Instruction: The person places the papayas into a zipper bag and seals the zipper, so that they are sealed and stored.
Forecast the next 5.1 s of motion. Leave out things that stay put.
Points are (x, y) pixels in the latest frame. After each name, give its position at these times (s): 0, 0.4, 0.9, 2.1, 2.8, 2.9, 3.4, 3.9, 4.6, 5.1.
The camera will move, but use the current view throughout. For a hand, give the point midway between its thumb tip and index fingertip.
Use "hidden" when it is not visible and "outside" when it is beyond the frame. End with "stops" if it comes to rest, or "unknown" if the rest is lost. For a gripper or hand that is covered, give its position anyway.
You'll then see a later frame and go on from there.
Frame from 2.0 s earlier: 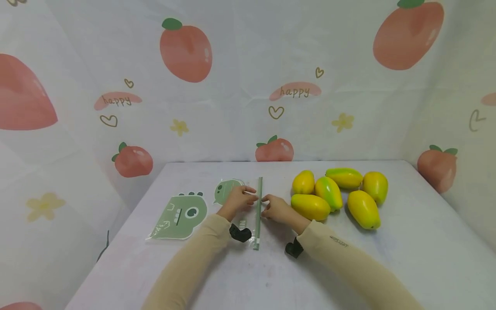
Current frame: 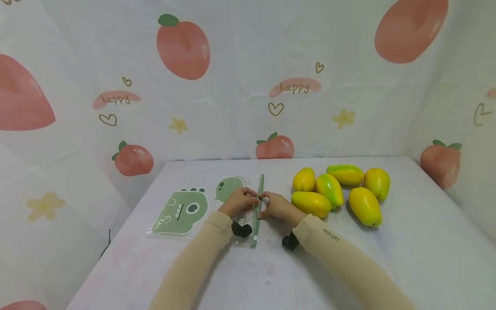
clear zipper bag with green dinosaur print: (210, 209) (210, 209) (210, 208) (225, 203) (231, 198) (231, 198) (233, 198) (231, 200) (226, 207) (226, 207)
left hand: (255, 201) (253, 201) (253, 200) (236, 173) (217, 173) (221, 174) (226, 179) (224, 177) (247, 178) (251, 178)
right hand: (256, 208) (255, 207) (255, 208) (263, 187) (277, 185) (277, 186) (273, 185) (273, 186) (267, 188) (269, 186)

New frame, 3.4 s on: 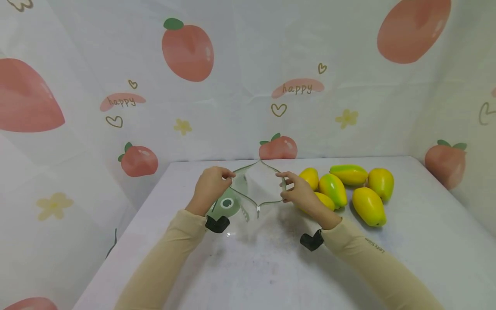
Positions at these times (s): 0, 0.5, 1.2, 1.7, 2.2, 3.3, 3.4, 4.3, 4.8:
clear zipper bag with green dinosaur print: (236, 198) (235, 200) (230, 206) stops
yellow papaya: (319, 203) (319, 203) (319, 203) (319, 203) (319, 203) (319, 203) (319, 203) (309, 206) (309, 208)
left hand: (230, 179) (228, 177) (250, 178) (255, 178) stops
right hand: (276, 185) (276, 186) (270, 187) (272, 186) (273, 186) (317, 178) (317, 183) (309, 207) (307, 209)

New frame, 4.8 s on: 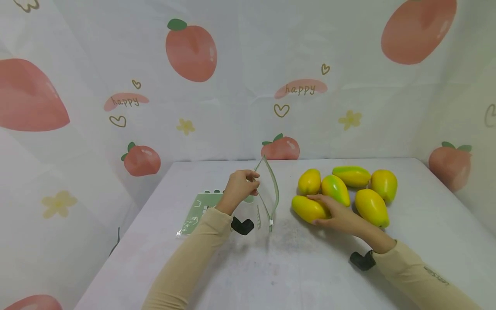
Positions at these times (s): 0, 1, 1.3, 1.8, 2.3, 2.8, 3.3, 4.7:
yellow papaya: (311, 209) (311, 197) (303, 193) (287, 196) (283, 195) (280, 193) (276, 194) (264, 205)
right hand: (309, 210) (312, 198) (303, 194) (285, 196) (283, 194) (282, 190) (281, 190) (273, 199)

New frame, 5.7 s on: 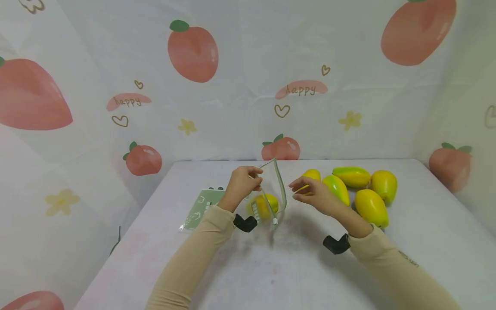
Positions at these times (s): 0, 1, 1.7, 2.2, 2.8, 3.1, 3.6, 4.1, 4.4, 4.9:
yellow papaya with green stripe: (336, 191) (336, 191) (334, 193) (332, 192) (330, 192) (330, 186) (321, 181) (304, 191) (294, 201) (287, 204)
right hand: (291, 193) (331, 178) (331, 181) (333, 187) (332, 186) (331, 179) (321, 175) (303, 187) (294, 199) (285, 203)

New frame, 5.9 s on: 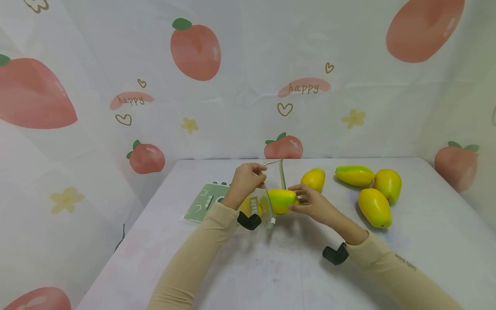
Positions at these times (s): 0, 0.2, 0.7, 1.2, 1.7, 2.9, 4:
yellow papaya with green stripe: (279, 201) (278, 201) (275, 202) (270, 203) (267, 204) (258, 205) (258, 204)
right hand: (287, 199) (287, 199) (287, 197) (283, 198) (280, 201) (275, 214) (295, 184)

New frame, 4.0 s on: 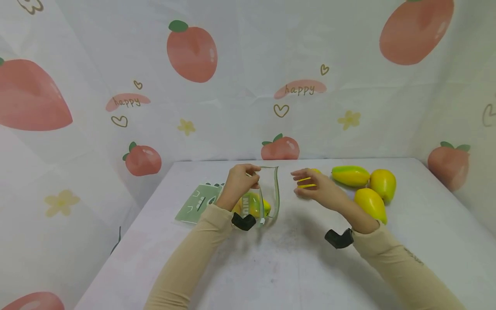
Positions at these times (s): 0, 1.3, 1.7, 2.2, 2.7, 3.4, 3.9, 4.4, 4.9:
yellow papaya: (308, 183) (309, 182) (307, 182) (301, 183) (305, 184) (304, 187) (296, 205) (286, 213) (278, 208)
right hand: (291, 184) (310, 177) (304, 177) (301, 182) (305, 182) (304, 187) (296, 205) (286, 213) (278, 209)

